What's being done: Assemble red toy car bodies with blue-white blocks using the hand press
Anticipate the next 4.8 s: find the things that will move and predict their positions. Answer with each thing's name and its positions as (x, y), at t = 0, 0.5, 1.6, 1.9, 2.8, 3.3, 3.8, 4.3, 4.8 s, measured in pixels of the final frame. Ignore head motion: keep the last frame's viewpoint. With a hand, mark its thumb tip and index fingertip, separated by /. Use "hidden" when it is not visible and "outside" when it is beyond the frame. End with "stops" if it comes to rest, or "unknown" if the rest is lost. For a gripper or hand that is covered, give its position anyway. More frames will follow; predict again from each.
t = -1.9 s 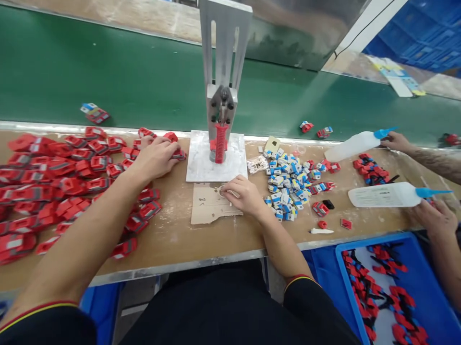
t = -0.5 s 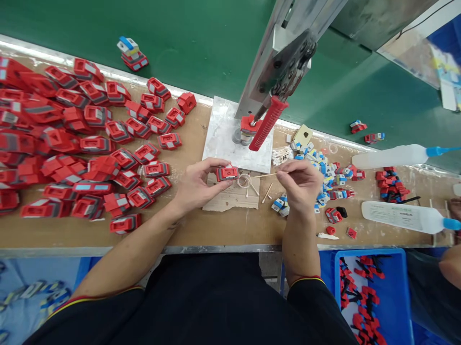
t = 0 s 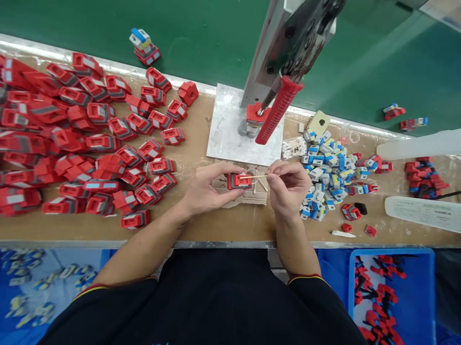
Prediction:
red toy car body: (239, 181) (238, 181) (230, 172) (234, 175) (233, 177) (234, 179) (236, 180) (237, 183) (232, 173)
left hand: (244, 189)/(245, 174) (243, 188)/(245, 175) (235, 178)/(235, 167) (239, 180)/(241, 171) (239, 181)/(242, 170) (239, 183)/(244, 171) (241, 186)/(245, 174) (243, 189)/(247, 176) (238, 186)/(233, 166)
right hand: (268, 175)/(273, 178) (263, 173)/(268, 177) (263, 171)/(266, 177) (274, 174)/(280, 178) (263, 173)/(269, 178) (263, 175)/(268, 182) (261, 179)/(265, 184) (270, 177)/(273, 183) (253, 185)/(253, 184)

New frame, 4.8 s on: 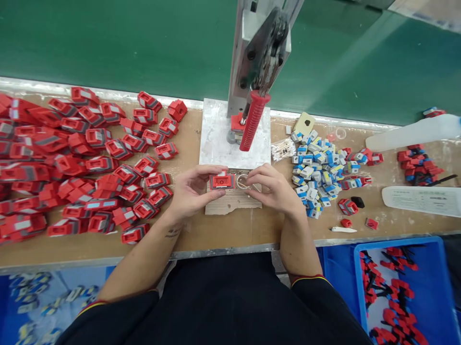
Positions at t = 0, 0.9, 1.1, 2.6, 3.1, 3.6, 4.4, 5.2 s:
red toy car body: (222, 181) (217, 180) (218, 184) (218, 176) (215, 177) (219, 193) (239, 123) (236, 131)
blue-white block: hidden (324, 173) (281, 173) (232, 182) (230, 181) (223, 211) (234, 141) (236, 149)
red press lever handle: (253, 122) (253, 122) (253, 122) (253, 122) (253, 122) (253, 122) hidden (263, 126)
left hand: (228, 192)/(222, 174) (223, 191)/(219, 171) (226, 194)/(222, 175) (220, 185)/(220, 175) (228, 194)/(223, 176) (234, 204)/(218, 183) (231, 160)/(239, 140) (239, 162)/(245, 140)
right hand: (244, 190)/(244, 189) (319, 174)/(314, 164) (288, 188)/(288, 181) (222, 186)/(233, 180) (219, 188)/(231, 185) (231, 210)/(221, 184) unknown

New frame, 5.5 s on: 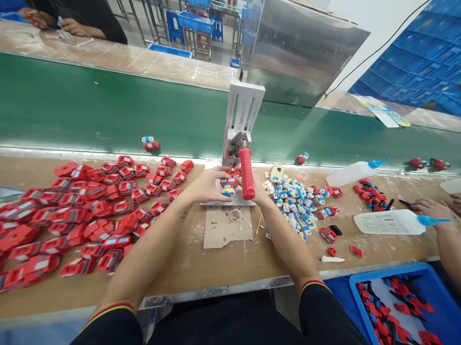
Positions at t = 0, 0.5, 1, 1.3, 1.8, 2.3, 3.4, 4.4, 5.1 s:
red toy car body: (228, 177) (251, 154) (239, 124) (196, 166) (225, 171) (230, 173) stops
blue-white block: (228, 190) (241, 170) (233, 144) (199, 176) (226, 180) (231, 181) hidden hidden hidden
red press lever handle: (247, 173) (247, 173) (247, 173) (247, 173) (258, 88) (248, 157) (244, 180) (233, 175) (236, 173)
assembled red and blue-white toy: hidden hidden (267, 151) (259, 155) (299, 165) stops
left hand: (229, 198)/(233, 183) (248, 187)/(260, 160) (250, 167)/(231, 134) (216, 186)/(200, 163) (229, 180)/(227, 165) (235, 181)/(234, 167) (235, 181)/(236, 167) (232, 182)/(235, 171) (189, 169)/(189, 163)
right hand: (232, 178)/(232, 172) (233, 175)/(232, 170) (262, 153)/(259, 146) (255, 154)/(253, 145) (240, 28)/(233, 8) (235, 190)/(230, 195) (243, 177)/(253, 155) (226, 182)/(228, 183) (246, 210)/(249, 212)

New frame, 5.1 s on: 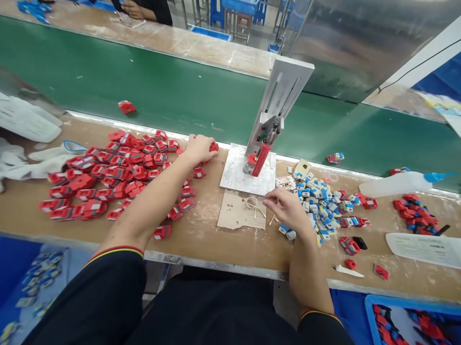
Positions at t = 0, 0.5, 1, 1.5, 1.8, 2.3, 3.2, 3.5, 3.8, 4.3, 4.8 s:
red toy car body: (213, 147) (214, 174) (229, 186) (232, 189) (236, 195) (243, 202) (241, 202) (240, 202) (239, 201) (236, 194) (241, 199)
cotton swab: (259, 209) (255, 207) (251, 204) (259, 199) (263, 198) (255, 199) (253, 198) (256, 198) (266, 197) (254, 201) (257, 200)
left hand: (214, 151)/(214, 145) (215, 175)/(217, 165) (234, 195)/(227, 177) (239, 198)/(232, 185) (242, 202)/(237, 190) (249, 211)/(246, 198) (246, 210)/(247, 197) (245, 209)/(246, 196) (244, 208)/(245, 196) (240, 201)/(237, 191) (244, 206)/(244, 196)
right hand: (264, 199)/(266, 201) (256, 213)/(252, 209) (251, 202)/(248, 205) (261, 197)/(264, 200) (268, 193)/(276, 198) (262, 194)/(269, 200) (260, 196)/(264, 201) (261, 196)/(264, 200) (270, 195)/(274, 201) (256, 201)/(256, 204) (264, 197)/(271, 204)

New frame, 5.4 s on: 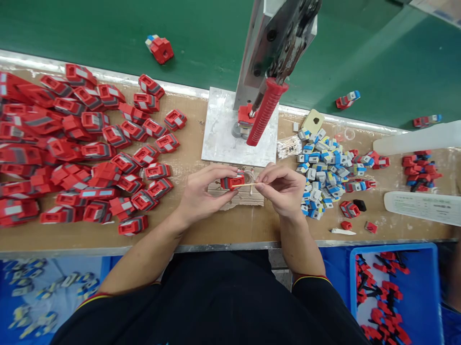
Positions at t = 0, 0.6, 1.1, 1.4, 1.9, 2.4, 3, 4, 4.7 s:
red toy car body: (233, 181) (229, 181) (228, 180) (230, 193) (235, 200) (235, 205) (232, 204) (221, 187) (221, 174)
blue-white block: hidden hidden hidden hidden hidden hidden hidden (302, 191) (246, 183)
cotton swab: (246, 185) (251, 182) (252, 178) (257, 185) stops
left hand: (238, 188)/(240, 179) (236, 185)/(238, 177) (234, 188)/(231, 175) (240, 202)/(238, 186) (241, 207)/(245, 197) (243, 219)/(249, 200) (239, 223)/(246, 199) (230, 202)/(227, 181) (233, 188)/(228, 168)
right hand: (254, 184)/(262, 187) (256, 182)/(265, 186) (259, 178)/(262, 183) (261, 180)/(260, 180) (248, 197)/(243, 203) (249, 202)/(252, 205) (244, 202)/(248, 209) (300, 196)/(295, 189) (246, 189)/(250, 171)

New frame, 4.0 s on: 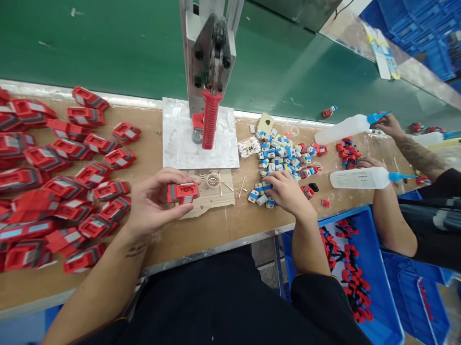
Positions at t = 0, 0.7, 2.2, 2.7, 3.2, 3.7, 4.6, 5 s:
red toy car body: (183, 193) (183, 180) (193, 211) (192, 213) (208, 207) (148, 140) (182, 106) (180, 103)
blue-white block: (267, 185) (206, 184) (200, 228) (198, 228) (208, 225) (158, 155) (189, 122) hidden
red press lever handle: (210, 120) (210, 120) (210, 120) (210, 120) (210, 120) (210, 120) hidden outside
left hand: (196, 205)/(188, 186) (197, 192)/(190, 173) (206, 250)/(189, 202) (206, 244)/(195, 204) (210, 239)/(203, 202) (172, 161)/(144, 127) (202, 122)/(180, 94) (204, 121)/(182, 94)
right hand: (267, 189)/(262, 184) (208, 190)/(207, 173) (210, 243)/(201, 188) (205, 238)/(198, 198) (206, 234)/(211, 199) (229, 158)/(226, 129) unknown

